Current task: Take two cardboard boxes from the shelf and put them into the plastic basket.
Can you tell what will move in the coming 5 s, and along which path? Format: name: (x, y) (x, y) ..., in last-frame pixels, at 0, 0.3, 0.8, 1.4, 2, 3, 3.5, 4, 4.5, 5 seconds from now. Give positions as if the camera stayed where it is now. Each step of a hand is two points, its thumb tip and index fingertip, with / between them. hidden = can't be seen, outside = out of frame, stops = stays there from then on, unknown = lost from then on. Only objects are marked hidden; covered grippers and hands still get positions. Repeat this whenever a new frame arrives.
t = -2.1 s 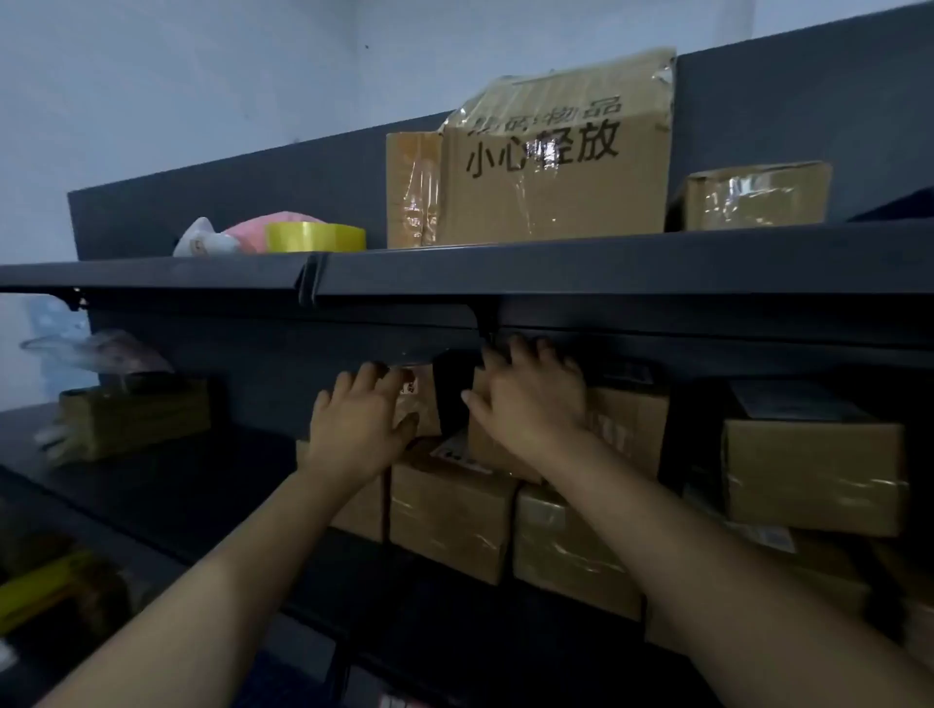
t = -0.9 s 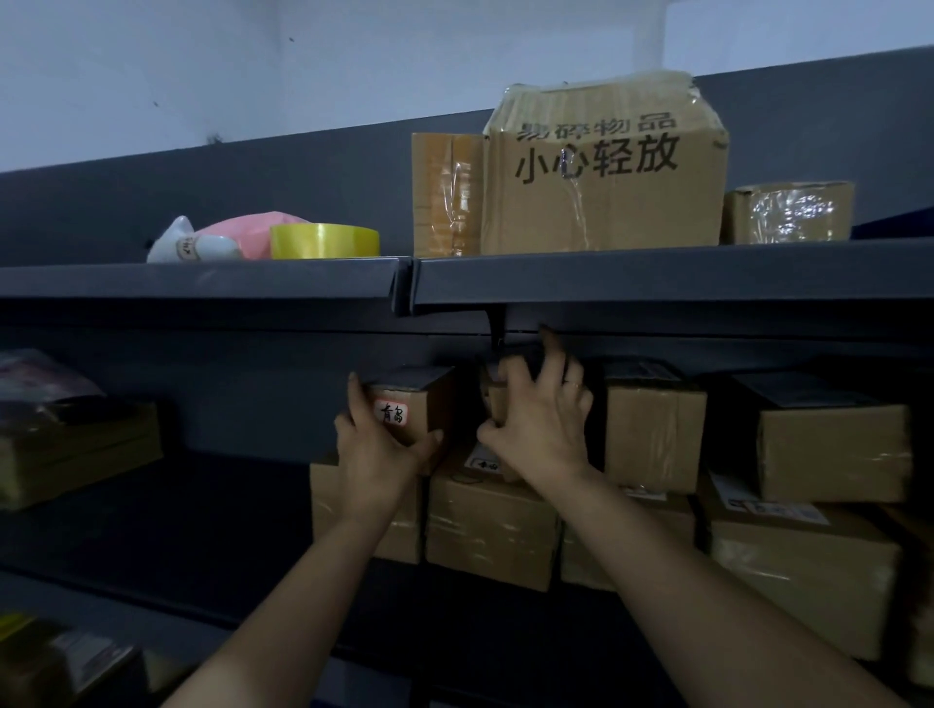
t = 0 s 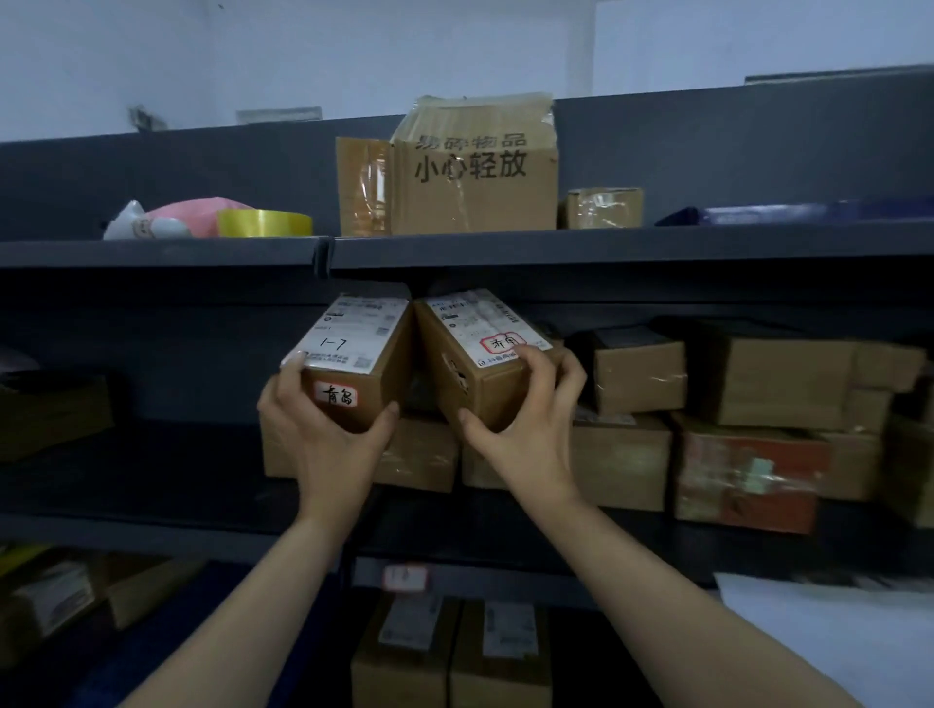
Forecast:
small cardboard box marked 1-7: (355, 355) (516, 436) outside hidden hidden hidden hidden hidden hidden hidden
narrow cardboard box with a long white label: (482, 355) (664, 427) outside hidden hidden hidden hidden hidden hidden hidden
left hand: (391, 411)/(301, 348) (553, 513)/(487, 435) outside unknown
right hand: (460, 414)/(516, 344) (675, 530)/(759, 440) outside unknown

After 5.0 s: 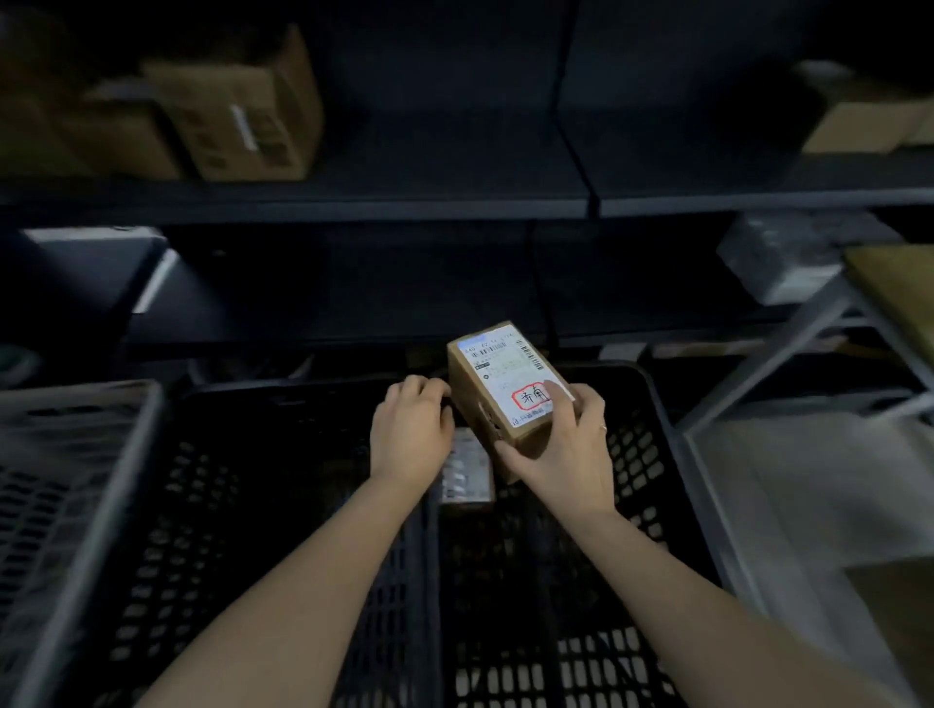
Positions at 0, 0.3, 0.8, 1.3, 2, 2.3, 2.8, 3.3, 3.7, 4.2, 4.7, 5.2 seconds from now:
narrow cardboard box with a long white label: (506, 391) (294, 379) outside (51, 479) (55, 493) (49, 506) stops
left hand: (446, 402)/(445, 383) (157, 431)/(159, 404) outside outside outside outside unknown
right hand: (498, 447)/(548, 382) (271, 454)/(323, 360) outside outside/(34, 482) (14, 547)/(42, 488) outside unknown

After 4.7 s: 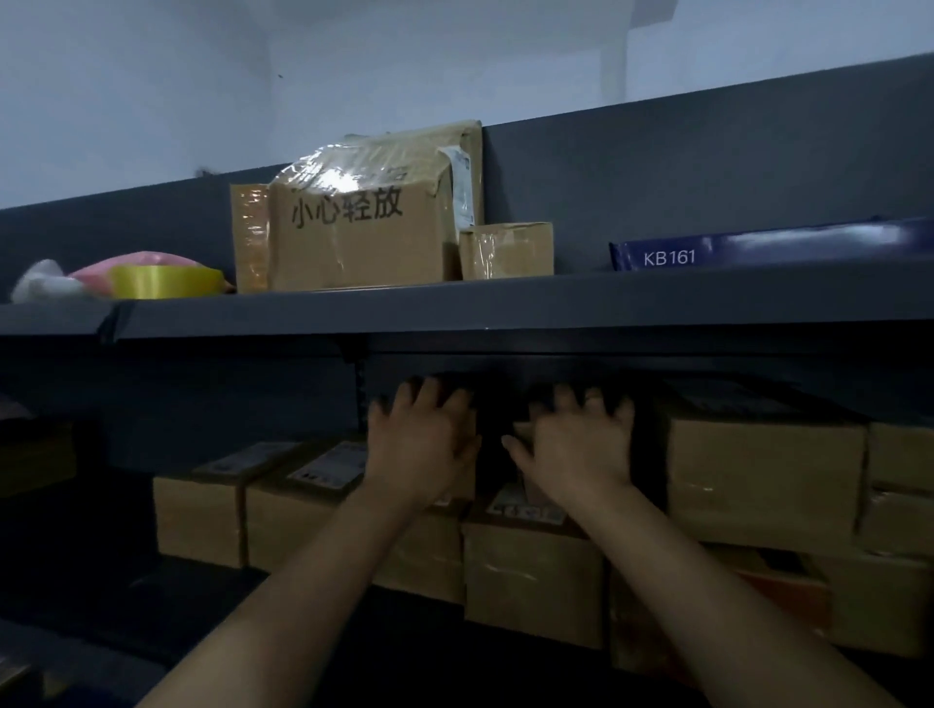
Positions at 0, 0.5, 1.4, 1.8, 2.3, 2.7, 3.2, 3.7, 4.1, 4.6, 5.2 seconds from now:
taped cardboard box with a short white label: (445, 445) (413, 433) (373, 436) (704, 667) hidden hidden hidden hidden hidden hidden hidden
wide flat cardboard box with a white label: (562, 445) (500, 439) (548, 456) outside hidden hidden hidden hidden hidden hidden hidden
left hand: (477, 429)/(465, 379) (438, 451)/(425, 409) (429, 526)/(354, 441) outside unknown
right hand: (504, 429)/(533, 399) (453, 460)/(498, 428) (480, 540)/(593, 464) unknown

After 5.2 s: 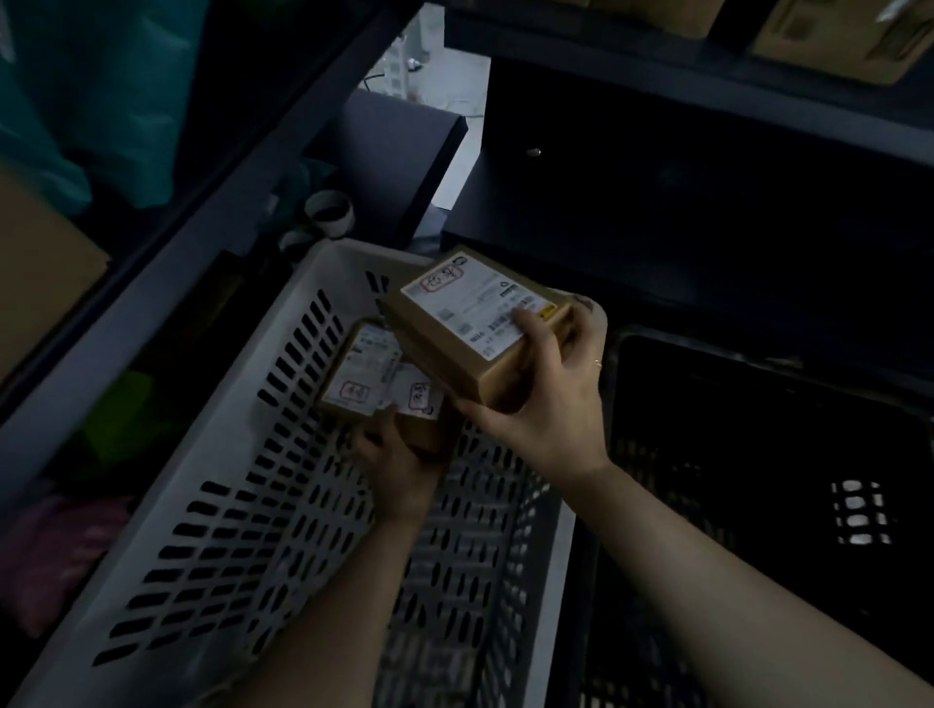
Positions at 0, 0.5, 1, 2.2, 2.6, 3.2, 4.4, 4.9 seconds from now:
wide flat cardboard box with a white label: (474, 321) (467, 346) (504, 324) (683, 500) (592, 457) (599, 457) (802, 661) hidden
left hand: (443, 448)/(390, 409) (401, 401)/(390, 388) (446, 287)/(440, 293) (706, 412)/(702, 398) (489, 412)/(497, 392) (455, 485)/(468, 444) (409, 344)/(407, 283) unknown
right hand: (459, 398)/(516, 305) (459, 419)/(506, 324) (533, 413)/(613, 300) (733, 507)/(741, 480) (615, 465)/(642, 445) (589, 508)/(596, 448) (651, 376)/(662, 281) unknown

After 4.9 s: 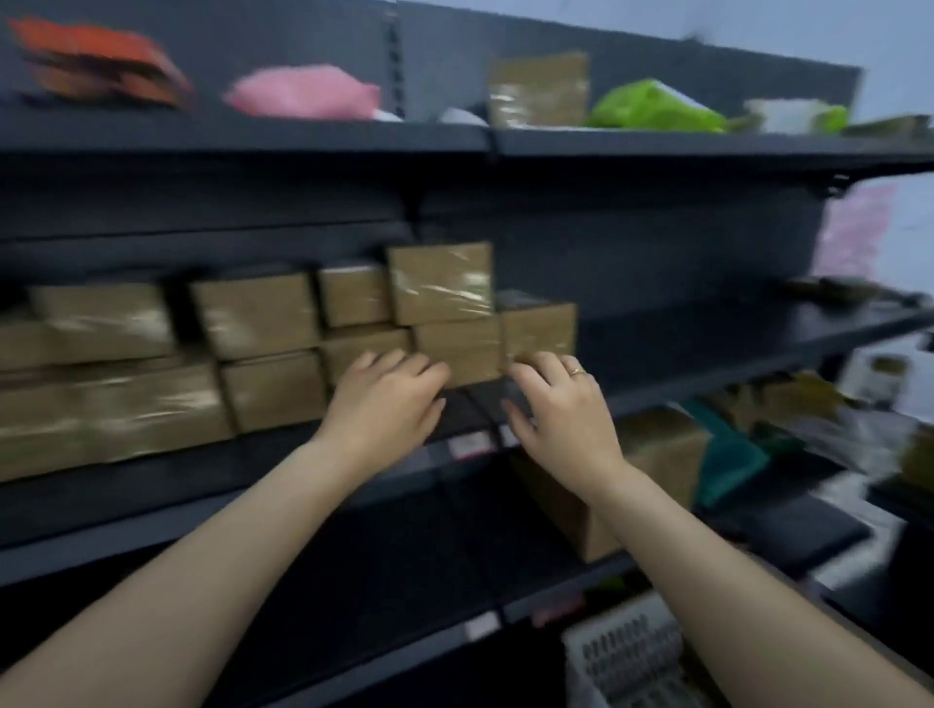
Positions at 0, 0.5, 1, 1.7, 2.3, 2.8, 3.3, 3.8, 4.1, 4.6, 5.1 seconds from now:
small slim cardboard box with a yellow-cornered label: hidden outside outside outside outside outside outside outside outside (232, 467) outside
left hand: (437, 404)/(430, 393) outside outside outside outside outside outside outside outside outside outside
right hand: (512, 402)/(511, 378) outside outside outside outside outside outside outside outside (17, 616)/(142, 520) outside

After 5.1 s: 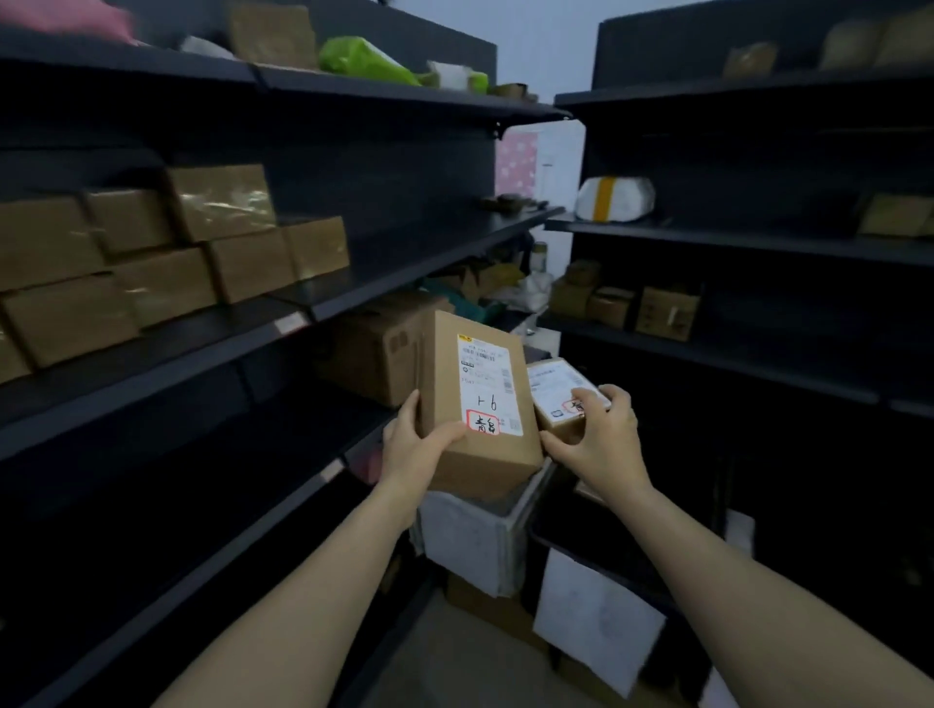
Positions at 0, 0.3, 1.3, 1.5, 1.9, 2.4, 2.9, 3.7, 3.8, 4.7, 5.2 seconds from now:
large cardboard box marked 1-6: (476, 404) (530, 434) (655, 457) (694, 458) (739, 468) (801, 490) (825, 544) (795, 586) (792, 580) (794, 556) (799, 559)
small slim cardboard box with a yellow-cornered label: (562, 396) (618, 422) (758, 477) (812, 496) (887, 517) (900, 499) (897, 543) (856, 580) (863, 580) (862, 577) (861, 586)
left hand: (464, 418)/(415, 387) (525, 437)/(490, 410) (659, 446)/(630, 429) (700, 447)/(665, 431) (739, 456)/(704, 436) (799, 473)/(762, 459) (837, 533)/(789, 523) (785, 591)/(769, 586) (772, 582)/(756, 576) (790, 592)/(783, 554) (797, 593)/(789, 558)
right hand: (543, 435)/(575, 397) (601, 463)/(641, 421) (732, 489)/(789, 478) (788, 501)/(847, 498) (866, 517)/(929, 527) (873, 513)/outside (877, 553)/(930, 553) (833, 600)/(872, 580) (838, 599)/(880, 583) (845, 586)/(885, 588) (851, 610)/(851, 586)

